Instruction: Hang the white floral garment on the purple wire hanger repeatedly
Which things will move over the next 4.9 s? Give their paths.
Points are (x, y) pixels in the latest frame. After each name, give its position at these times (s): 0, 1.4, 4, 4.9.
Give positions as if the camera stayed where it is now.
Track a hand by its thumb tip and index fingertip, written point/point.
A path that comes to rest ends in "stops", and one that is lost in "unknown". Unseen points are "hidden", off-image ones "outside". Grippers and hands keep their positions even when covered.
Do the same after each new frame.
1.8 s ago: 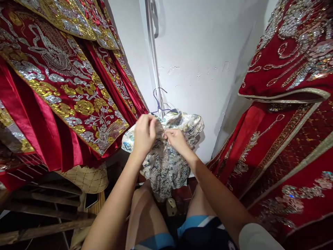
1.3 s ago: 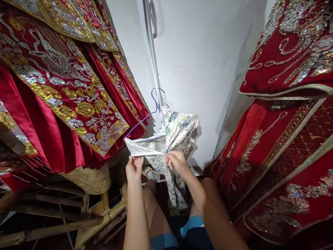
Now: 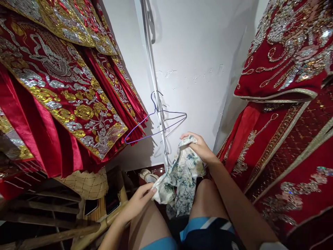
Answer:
white floral garment: (181, 174) (171, 158) (167, 158) (161, 157)
purple wire hanger: (157, 119) (163, 114) (173, 106) (161, 117)
right hand: (185, 144)/(181, 140) (194, 120)/(198, 112) (205, 119)/(202, 123) (172, 168)/(180, 177)

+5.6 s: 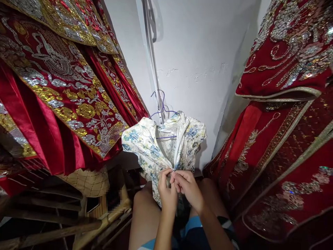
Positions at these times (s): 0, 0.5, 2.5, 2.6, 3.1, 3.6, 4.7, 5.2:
white floral garment: (165, 154) (165, 154) (179, 153) (181, 152) (180, 188) (182, 175) (166, 163) (167, 161)
purple wire hanger: (163, 117) (163, 117) (163, 117) (163, 117) (163, 117) (163, 117) (163, 117) (175, 118)
left hand: (172, 175)/(173, 171) (176, 173)/(178, 175) (156, 163)/(154, 166) (159, 165)/(158, 166) (174, 167)/(177, 170) (175, 173)/(177, 174) (136, 139)/(134, 143) (143, 131)/(143, 132)
right hand: (172, 172)/(173, 184) (172, 133)/(173, 139) (182, 167)/(184, 180) (182, 170)/(185, 183) (184, 167)/(177, 174) (180, 148)/(180, 150) (182, 133)/(184, 139) (180, 137)/(182, 142)

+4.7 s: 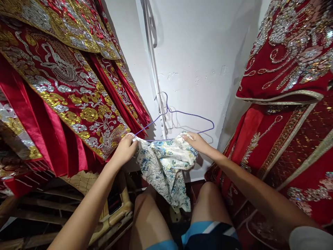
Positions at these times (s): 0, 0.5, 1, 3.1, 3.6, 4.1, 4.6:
white floral garment: (166, 167) (168, 164) (178, 161) (123, 182) (148, 168) (159, 162) (162, 160)
left hand: (137, 142)/(135, 146) (144, 134)/(144, 135) (144, 133)/(148, 128) unknown
right hand: (182, 136)/(185, 142) (180, 140)/(183, 146) (203, 135)/(201, 118) (174, 223)/(156, 184) (186, 185)/(178, 179) (178, 173)/(178, 179) (174, 172)/(176, 179)

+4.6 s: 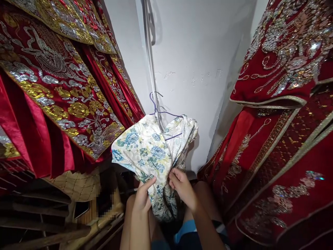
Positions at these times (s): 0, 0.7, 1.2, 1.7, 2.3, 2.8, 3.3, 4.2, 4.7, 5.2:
white floral garment: (156, 160) (157, 163) (163, 152) (162, 156) (161, 158) (154, 154) (168, 159) (178, 191) (169, 167) (166, 166)
purple wire hanger: (162, 117) (162, 117) (162, 117) (162, 117) (162, 117) (162, 117) (162, 117) (162, 117) (154, 121) hidden
left hand: (156, 177)/(151, 165) (145, 173)/(139, 170) (169, 180)/(170, 182) (173, 179)/(172, 183) (159, 123)/(161, 127) (107, 130)/(110, 131) (133, 165)/(134, 158) (171, 183)/(174, 183) (153, 168)/(145, 176) (147, 164)/(140, 173)
right hand: (168, 172)/(170, 179) (173, 173)/(173, 184) (167, 175)/(165, 182) (156, 119)/(152, 123) (163, 128)/(160, 131) (162, 154)/(159, 159) (172, 170)/(170, 177) (177, 175)/(177, 172) (184, 123)/(183, 113) unknown

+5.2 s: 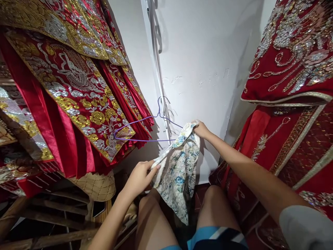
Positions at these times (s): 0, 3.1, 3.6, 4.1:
white floral garment: (178, 168) (182, 169) (172, 181) (204, 186)
purple wire hanger: hidden (159, 133) (142, 133) (160, 125)
left hand: (159, 166)/(152, 174) (156, 137)/(164, 134) (150, 135)/(154, 141) (177, 128)/(174, 127)

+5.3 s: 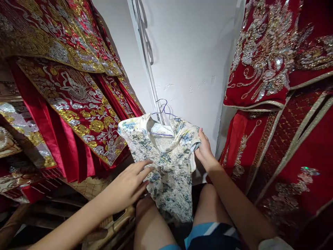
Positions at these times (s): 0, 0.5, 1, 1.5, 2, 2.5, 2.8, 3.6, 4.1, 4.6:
white floral garment: (166, 160) (163, 160) (164, 163) (166, 162) (170, 161) (167, 157) (169, 155) (169, 154) (170, 152) (165, 153)
left hand: (147, 180)/(156, 170) (136, 189)/(145, 188) (160, 167)/(158, 165) (163, 165)/(163, 165) (172, 162)/(170, 163) (168, 157)/(167, 160) (169, 155)/(167, 157) (179, 177)/(175, 183) (179, 175)/(175, 184) (179, 173)/(177, 182)
right hand: (200, 127)/(193, 128) (198, 135)/(191, 134) unknown

